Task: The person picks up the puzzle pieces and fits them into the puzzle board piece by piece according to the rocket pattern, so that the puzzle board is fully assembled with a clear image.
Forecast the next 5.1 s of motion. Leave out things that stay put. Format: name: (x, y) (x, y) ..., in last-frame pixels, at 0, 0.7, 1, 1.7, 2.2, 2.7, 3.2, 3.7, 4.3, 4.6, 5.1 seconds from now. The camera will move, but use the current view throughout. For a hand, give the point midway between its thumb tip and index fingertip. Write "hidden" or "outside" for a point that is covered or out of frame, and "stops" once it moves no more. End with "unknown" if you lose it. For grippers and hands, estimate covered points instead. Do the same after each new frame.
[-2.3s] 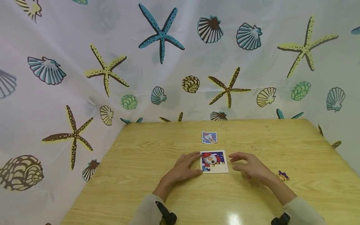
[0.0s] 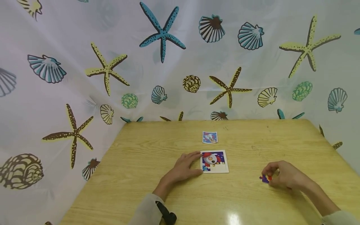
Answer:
purple and orange-red puzzle piece: (266, 179) (272, 188) (272, 188) (271, 189) (266, 187) (263, 181) (266, 185) (267, 183) (262, 178) (260, 173) (251, 169)
right hand: (247, 173) (240, 165) (245, 165) (253, 178) (246, 178) (244, 170) (248, 175) (248, 175) (245, 172) (241, 168) (234, 165)

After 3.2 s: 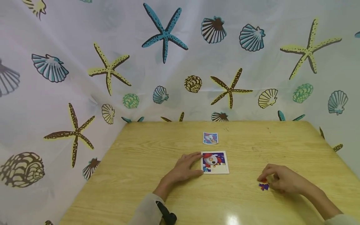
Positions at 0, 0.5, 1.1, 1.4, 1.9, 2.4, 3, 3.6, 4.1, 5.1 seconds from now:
purple and orange-red puzzle piece: (264, 184) (265, 183) (260, 177) (258, 173) (249, 169) (237, 165) (225, 164) (216, 167) (215, 168) (214, 169)
right hand: (247, 175) (247, 175) (243, 172) (240, 168) (233, 164) (222, 161) (212, 161) (204, 162) stops

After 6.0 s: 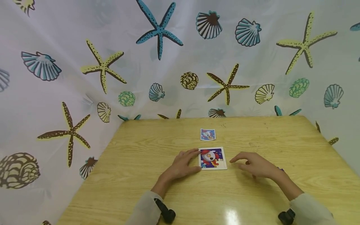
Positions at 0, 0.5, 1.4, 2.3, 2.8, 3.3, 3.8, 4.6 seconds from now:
purple and yellow puzzle piece: (282, 170) (281, 171) (281, 172) (281, 172) (277, 170) (267, 166) (257, 160) (238, 158)
right hand: (220, 159) (239, 159) (259, 164) (260, 166) (257, 164) (248, 160) (239, 155) (223, 153)

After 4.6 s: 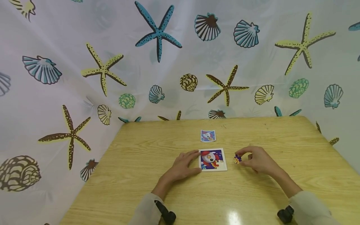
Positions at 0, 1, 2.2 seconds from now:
purple and yellow puzzle piece: (238, 159) (221, 164) (219, 164)
right hand: (223, 154) (208, 159) (207, 159)

